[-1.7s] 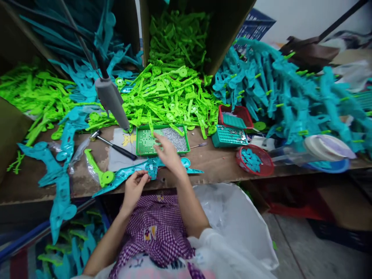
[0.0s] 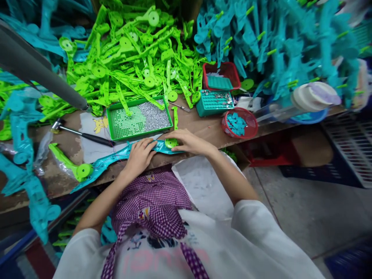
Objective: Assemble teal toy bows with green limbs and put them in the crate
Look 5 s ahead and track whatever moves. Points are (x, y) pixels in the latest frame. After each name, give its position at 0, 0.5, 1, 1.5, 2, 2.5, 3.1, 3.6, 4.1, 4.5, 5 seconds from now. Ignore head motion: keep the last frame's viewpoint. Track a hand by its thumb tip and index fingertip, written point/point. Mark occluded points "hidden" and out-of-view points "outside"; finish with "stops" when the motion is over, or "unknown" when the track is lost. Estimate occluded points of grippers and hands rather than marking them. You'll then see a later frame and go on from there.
left hand: (156, 152)/(158, 143) (156, 152)/(158, 143) (156, 154)/(159, 145) (155, 155)/(159, 146) (155, 155)/(158, 146) (116, 151)/(111, 157) (139, 175)/(140, 175) (148, 169)/(147, 161) (180, 133)/(179, 136) (179, 138)/(180, 137) (180, 140)/(180, 140)
right hand: (172, 151)/(164, 140) (171, 149)/(164, 139) (170, 151)/(165, 141) (171, 153)/(165, 142) (172, 152)/(164, 142) (136, 133)/(129, 128) (130, 141)/(125, 137) (184, 125)/(172, 118) (185, 133)/(182, 124) (183, 137)/(184, 132) (184, 140)/(182, 140)

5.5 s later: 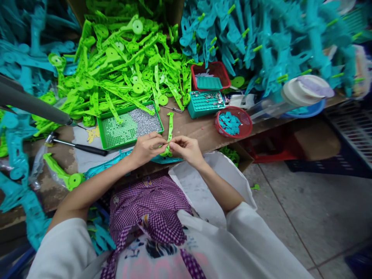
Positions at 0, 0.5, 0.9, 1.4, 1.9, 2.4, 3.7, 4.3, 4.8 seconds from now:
left hand: (167, 143)/(167, 143) (167, 131)/(168, 129) (171, 138)/(171, 138) (170, 140)/(172, 140) stops
right hand: (169, 144)/(169, 144) (174, 127)/(174, 128) (172, 123)/(172, 124) stops

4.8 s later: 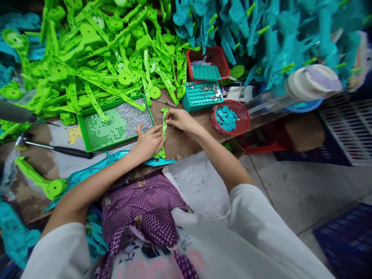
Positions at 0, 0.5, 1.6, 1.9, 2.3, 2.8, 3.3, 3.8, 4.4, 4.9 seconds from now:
left hand: (163, 139)/(165, 140) (163, 137)/(164, 137) (169, 131)/(170, 129) (170, 132)/(175, 128) (165, 136)/(171, 134) (157, 141)/(162, 139) (160, 141)/(159, 142) (162, 140)/(157, 144) stops

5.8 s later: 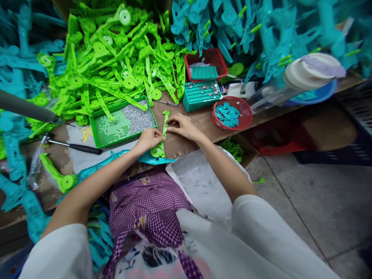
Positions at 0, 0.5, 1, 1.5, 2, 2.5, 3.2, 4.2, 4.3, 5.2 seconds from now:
left hand: (164, 138)/(162, 139) (164, 138)/(162, 138) (164, 138)/(162, 138) (159, 142)/(163, 142) (160, 146)/(161, 145) (159, 147)/(162, 147) (154, 145)/(157, 146) (144, 155)/(151, 149) (143, 157)/(151, 151) (131, 160)/(141, 155)

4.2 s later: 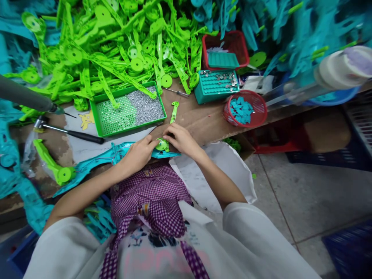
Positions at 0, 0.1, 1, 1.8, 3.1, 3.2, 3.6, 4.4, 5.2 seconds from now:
green plastic bow limb: (170, 128) (170, 128) (169, 130) (169, 130) (159, 137) (159, 137) (165, 132) (165, 131) (164, 135)
left hand: (150, 147)/(158, 142) (149, 149)/(158, 143) (137, 152)/(147, 148) (138, 144)/(146, 150) (140, 159)/(146, 152) (145, 157)/(147, 152) (152, 149)/(153, 149) (151, 147)/(152, 150) (92, 156)/(91, 151)
right hand: (164, 137)/(164, 139) (165, 137)/(164, 139) (165, 151)/(150, 147) (161, 152)/(148, 147) (142, 122)/(138, 118) (146, 141)/(145, 138) (156, 145)/(155, 145) (166, 141)/(164, 137) (171, 143)/(167, 140)

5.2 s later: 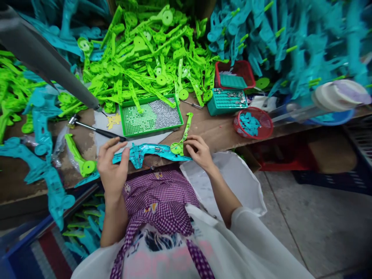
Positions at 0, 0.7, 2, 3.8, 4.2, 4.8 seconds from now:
green plastic bow limb: (184, 137) (184, 137) (187, 138) (175, 133) hidden hidden
small clear plastic bag: (60, 144) (60, 144) (60, 144) (60, 144) (60, 144) (168, 124)
left hand: (127, 148)/(126, 143) (177, 146)/(177, 143) (177, 145)/(179, 144) (173, 144)/(175, 146) unknown
right hand: (188, 146)/(183, 143) (188, 148)/(181, 145) (189, 148)/(180, 145) (61, 154)/(65, 154) (61, 146)/(53, 148) (158, 135)/(165, 130)

